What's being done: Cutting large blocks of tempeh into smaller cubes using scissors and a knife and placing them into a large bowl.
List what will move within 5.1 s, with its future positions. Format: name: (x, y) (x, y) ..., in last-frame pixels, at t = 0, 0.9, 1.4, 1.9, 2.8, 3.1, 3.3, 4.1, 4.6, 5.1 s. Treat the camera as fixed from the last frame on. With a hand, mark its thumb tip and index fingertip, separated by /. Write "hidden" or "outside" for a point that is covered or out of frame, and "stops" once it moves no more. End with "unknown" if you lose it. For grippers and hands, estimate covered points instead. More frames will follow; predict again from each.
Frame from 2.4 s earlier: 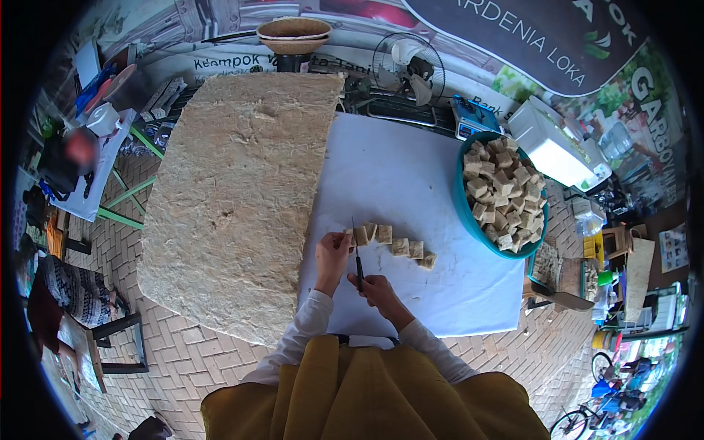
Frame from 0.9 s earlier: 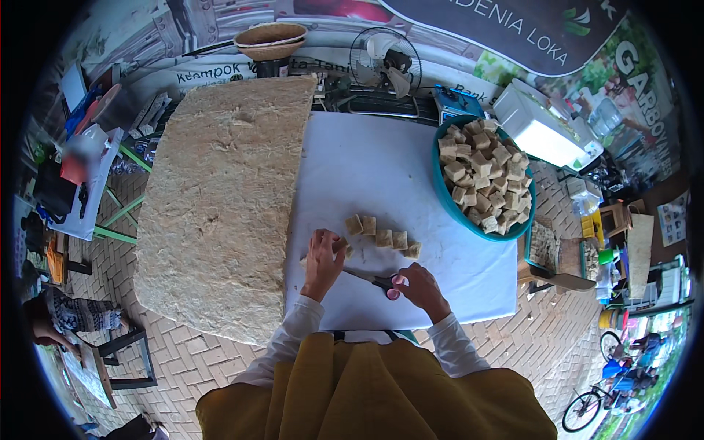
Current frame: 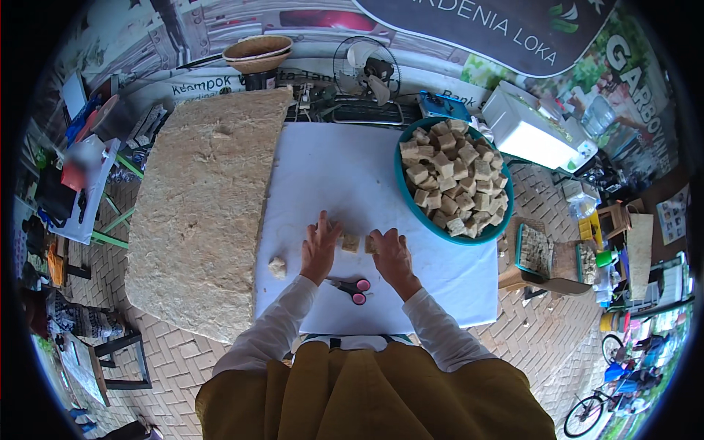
handful of tempeh cubes: (334, 231) (318, 232) (324, 233) (408, 170) hidden hidden hidden hidden hidden hidden
tempeh cube: (350, 242) (350, 242) (373, 227) (499, 180) hidden hidden hidden hidden hidden hidden
left hand: (330, 242)/(339, 226) (310, 239)/(316, 227) (318, 235)/(325, 226) (395, 183)/(405, 164) (468, 183)/(463, 147) (466, 184)/(462, 148) (459, 185)/(462, 151) (473, 189)/(469, 152) (480, 206)/(474, 164) (413, 155)/(421, 134)
right hand: (378, 255)/(375, 235) (366, 242)/(368, 222) (376, 239)/(377, 215) (494, 186)/(504, 173) (470, 179)/(477, 162) (469, 173)/(477, 156) (477, 168)/(485, 153) (483, 155)/(489, 144) (472, 142)/(476, 137) (460, 184)/(467, 161)

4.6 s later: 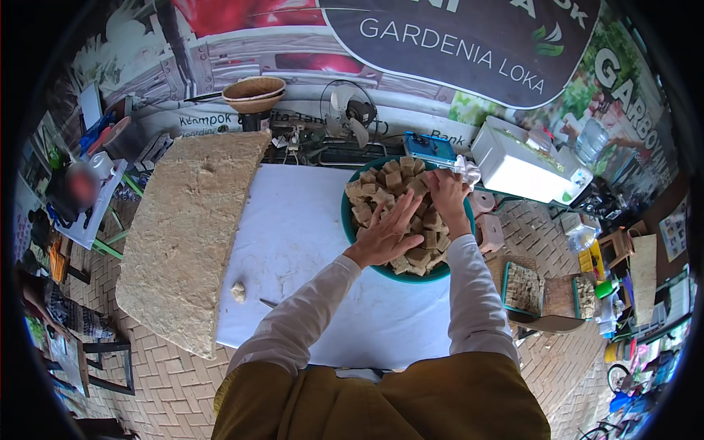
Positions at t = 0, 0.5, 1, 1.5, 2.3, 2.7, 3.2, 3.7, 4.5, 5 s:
left hand: (423, 242)/(419, 200) (340, 194)/(361, 174) (284, 254)/(303, 245) (265, 261)/(276, 257) (241, 266)/(268, 252) (217, 252)/(247, 245) (228, 277)/(218, 251) (248, 302)/(234, 266) (251, 307)/(242, 278) (250, 308)/(240, 279)
right hand: (427, 179)/(431, 173) (388, 220)/(397, 197) (282, 266)/(281, 246) (291, 262)/(295, 246) (268, 263)/(278, 250) (247, 292)/(254, 265) (305, 274)/(309, 267) (298, 296)/(311, 282) (302, 303)/(317, 291) (302, 302)/(316, 291)

